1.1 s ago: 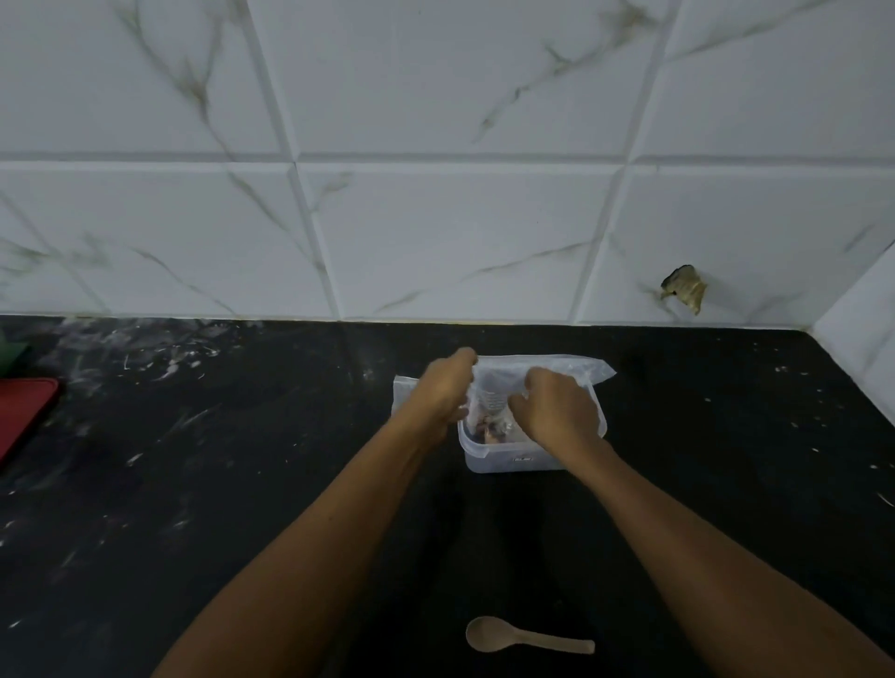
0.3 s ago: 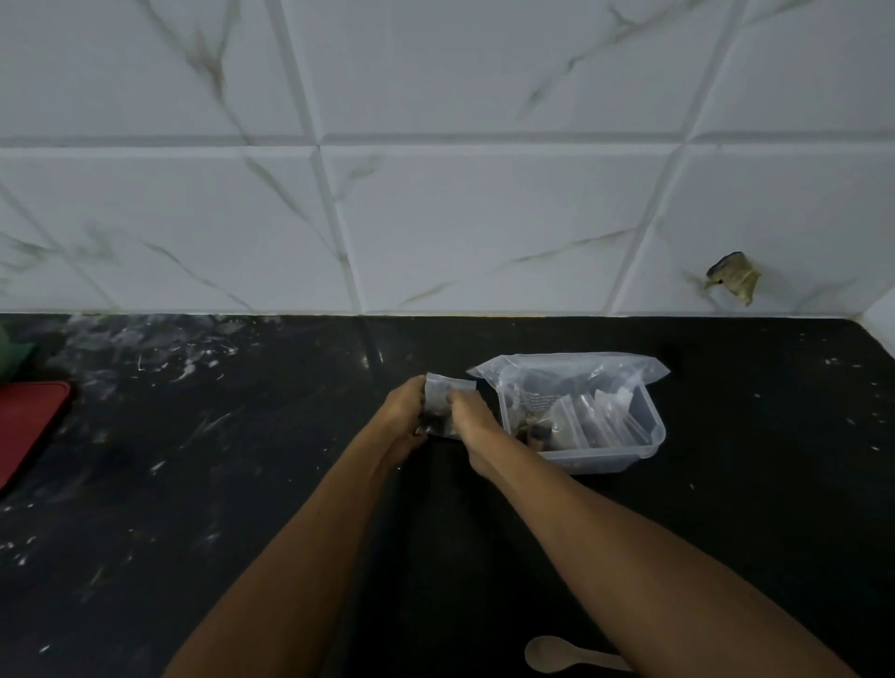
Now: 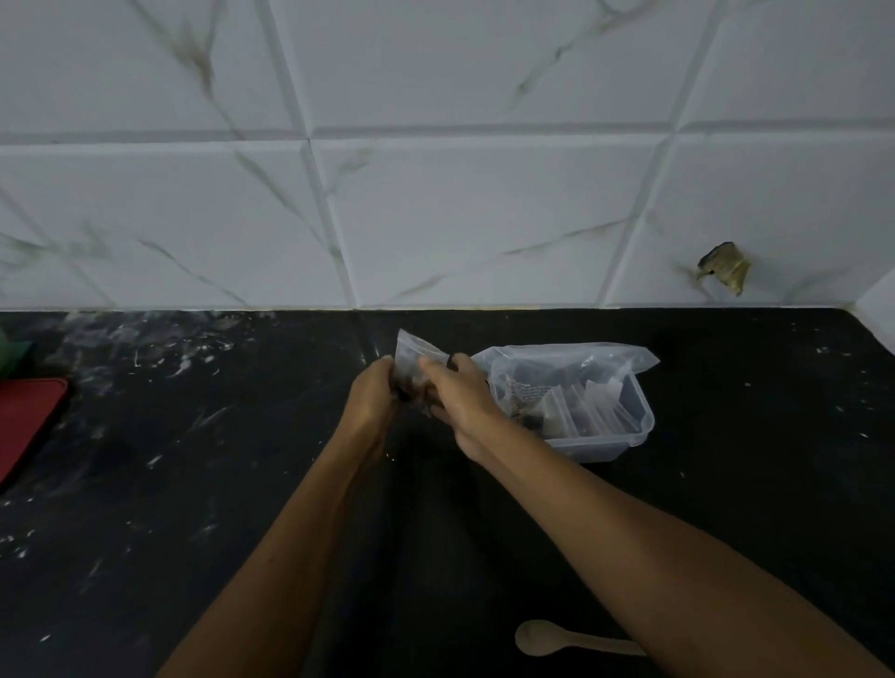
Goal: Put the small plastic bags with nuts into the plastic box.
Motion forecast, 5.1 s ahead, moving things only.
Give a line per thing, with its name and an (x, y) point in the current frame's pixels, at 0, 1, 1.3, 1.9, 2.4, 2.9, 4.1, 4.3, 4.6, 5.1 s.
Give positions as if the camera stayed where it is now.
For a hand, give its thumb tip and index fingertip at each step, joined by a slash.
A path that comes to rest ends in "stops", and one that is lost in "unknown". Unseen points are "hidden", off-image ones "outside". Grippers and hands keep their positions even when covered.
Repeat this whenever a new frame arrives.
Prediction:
small plastic bag of nuts: (417, 368) (538, 409) (533, 425) (525, 419) hidden hidden hidden hidden hidden hidden
clear plastic box: (573, 417) (573, 417) (573, 417) (573, 417) (561, 414) (541, 334) (535, 329) stops
wooden spoon: (573, 640) (573, 640) (573, 640) (573, 640) (573, 640) (573, 640) (573, 640) (573, 640) (573, 640) (567, 595)
large clear plastic bag: (566, 359) (566, 359) (566, 359) (566, 359) (559, 354) (540, 288) stops
left hand: (392, 364)/(420, 370) (535, 358)/(532, 384) (547, 342)/(527, 376) (480, 362)/(497, 378) (486, 379)/(529, 397) (462, 293)/(506, 316) (455, 455)/(482, 479) (465, 520)/(502, 542) (474, 565)/(514, 585) (488, 544)/(529, 563)
right hand: (417, 362)/(430, 360) (531, 403)/(537, 400) (524, 402)/(523, 395) (684, 382)/(671, 384) (643, 390)/(613, 398) (631, 285)/(594, 308) (618, 476)/(608, 471) (595, 605)/(585, 564) (583, 661)/(569, 610) (581, 600)/(565, 580)

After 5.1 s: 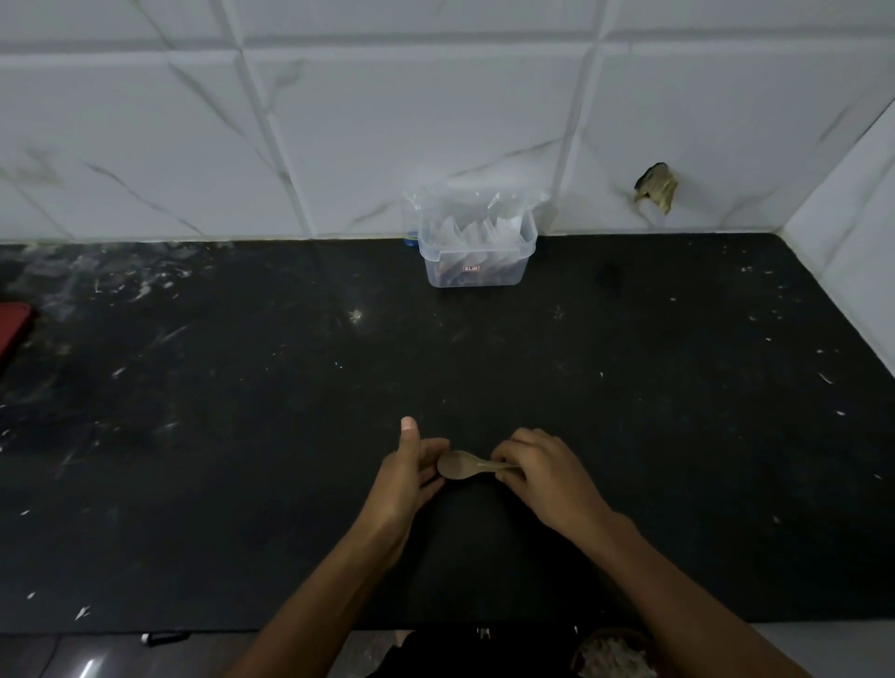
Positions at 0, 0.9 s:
wooden spoon: (485, 466) (476, 295)
left hand: (410, 417)/(452, 440) (420, 257)/(456, 276)
right hand: (494, 466)/(483, 453) (488, 295)/(486, 297)

